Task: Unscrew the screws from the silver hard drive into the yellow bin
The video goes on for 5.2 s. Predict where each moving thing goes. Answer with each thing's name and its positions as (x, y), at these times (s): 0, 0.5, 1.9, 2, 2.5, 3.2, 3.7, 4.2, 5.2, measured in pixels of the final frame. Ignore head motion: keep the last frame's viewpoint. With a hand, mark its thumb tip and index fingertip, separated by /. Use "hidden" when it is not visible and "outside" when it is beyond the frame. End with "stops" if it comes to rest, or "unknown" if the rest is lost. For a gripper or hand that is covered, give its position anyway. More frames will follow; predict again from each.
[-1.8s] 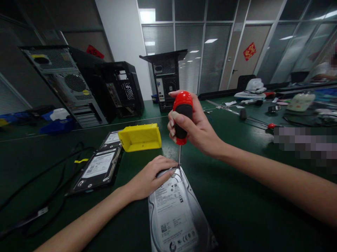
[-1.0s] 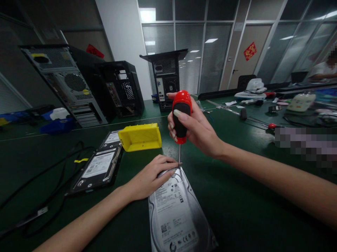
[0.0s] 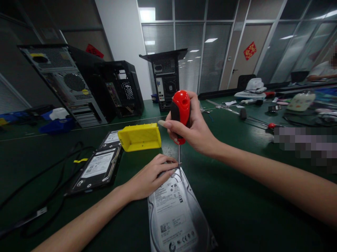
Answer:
red and black screwdriver: (181, 118) (178, 119) (176, 122) (176, 119) (187, 111) (186, 140) (186, 150) hidden hidden
silver hard drive: (174, 210) (174, 210) (174, 210) (174, 210) (174, 210) (176, 200) (173, 194) (164, 177) (162, 178)
yellow plastic bin: (140, 137) (140, 137) (140, 137) (140, 137) (140, 137) (140, 137) (140, 137) (140, 137) (155, 137)
left hand: (175, 172)/(185, 169) (175, 172)/(185, 169) (174, 172)/(182, 167) (174, 171)/(181, 167) (175, 174)/(179, 161) (192, 244)/(197, 186) (191, 250)/(194, 179) (175, 198)/(174, 157) (141, 142)/(141, 125)
right hand: (163, 126)/(174, 100) (164, 120)/(171, 105) (170, 110)/(169, 103) (166, 120)/(168, 105) (170, 107)/(170, 95) (186, 156)/(184, 153) (186, 160)/(182, 158) (184, 163)/(179, 163) (162, 141)/(163, 143)

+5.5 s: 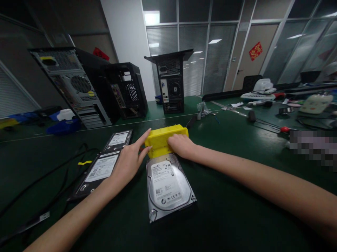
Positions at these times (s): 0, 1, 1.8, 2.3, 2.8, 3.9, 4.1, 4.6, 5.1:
red and black screwdriver: hidden hidden (218, 163) (218, 163) (218, 163) (218, 163) (218, 163) (219, 127) (213, 138)
left hand: (150, 147)/(150, 129) (149, 147)/(152, 131) (173, 170)/(179, 156) (191, 208)/(197, 193) (194, 205)/(198, 200) (196, 202)/(199, 198) (196, 202)/(199, 195) (196, 203)/(197, 197) (196, 202)/(197, 197)
right hand: (167, 150)/(168, 144) (153, 150)/(152, 149) (201, 199)/(193, 198) (203, 201)/(195, 198) (205, 203)/(194, 200) (208, 190)/(195, 188) (211, 166)/(210, 151) (213, 141)/(207, 135) (204, 164)/(195, 137)

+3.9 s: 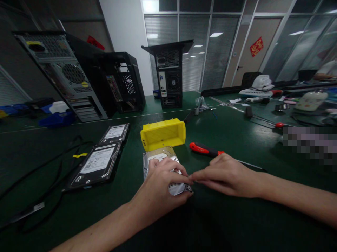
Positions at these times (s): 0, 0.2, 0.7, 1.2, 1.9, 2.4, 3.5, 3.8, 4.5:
red and black screwdriver: (212, 153) (212, 153) (216, 116) (209, 126) (210, 127) (210, 128) (212, 130) (196, 129) (191, 128)
right hand: (203, 181)/(190, 179) (207, 158)/(206, 144) (209, 131)/(204, 126) (199, 152)/(192, 127) (197, 153)/(190, 132) (192, 158)/(191, 144) (185, 161)/(185, 143) (195, 135)/(175, 137) (179, 142)/(173, 123)

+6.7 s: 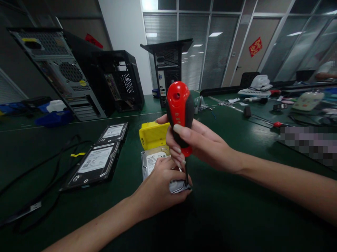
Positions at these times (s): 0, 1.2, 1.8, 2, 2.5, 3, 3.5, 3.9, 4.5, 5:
red and black screwdriver: (181, 126) (186, 125) (185, 124) (184, 125) (185, 121) (181, 121) (181, 120) (182, 120) (188, 120) (183, 121)
silver hard drive: (164, 175) (164, 175) (164, 175) (163, 175) (162, 168) (159, 169) stops
left hand: (189, 190)/(192, 186) (189, 190)/(194, 187) (187, 192)/(191, 188) (187, 191)/(191, 188) (185, 184)/(190, 179) (185, 184)/(189, 179) (185, 185)/(189, 178) (182, 187)/(187, 174) (182, 185)/(186, 174) (183, 184)/(187, 174)
right hand: (175, 129)/(164, 128) (173, 136)/(173, 121) (174, 134)/(172, 118) (172, 133)/(172, 119) (174, 128)/(173, 114) (177, 118)/(167, 113) (169, 129)/(167, 117) (173, 122)/(167, 121) (167, 133)/(172, 125) (174, 121)/(172, 124)

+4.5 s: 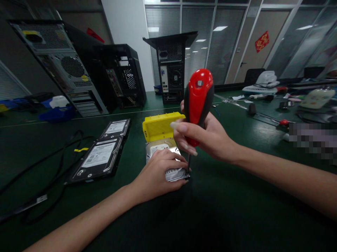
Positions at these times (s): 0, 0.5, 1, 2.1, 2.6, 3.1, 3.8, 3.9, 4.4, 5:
red and black screwdriver: (196, 114) (191, 114) (189, 117) (202, 120) (185, 119) (182, 119) (190, 119) (192, 117) (181, 119) (175, 119)
right hand: (174, 127)/(179, 119) (182, 114)/(178, 118) (188, 104)/(165, 119) (174, 146)/(178, 123) (174, 130)/(168, 124) (181, 121)/(172, 125) (168, 150)/(175, 128) (171, 143)/(173, 125) (169, 140)/(168, 128) (170, 135)/(164, 125)

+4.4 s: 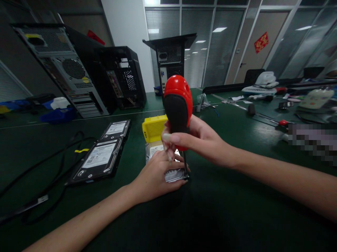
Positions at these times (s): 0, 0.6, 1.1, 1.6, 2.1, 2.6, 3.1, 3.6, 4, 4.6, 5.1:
red and black screwdriver: (179, 120) (173, 120) (185, 119) (185, 120) (177, 121) (190, 118) (187, 118) (175, 120) (181, 121) (183, 117) (188, 116)
right hand: (166, 141)/(166, 129) (167, 136)/(161, 127) (173, 130)/(168, 116) (177, 128)/(173, 133) (172, 130)/(165, 136) (170, 130)/(170, 126) (172, 129)/(174, 134) (180, 118)/(164, 131) (168, 139)/(169, 129) (175, 122)/(178, 117) (173, 121)/(179, 119)

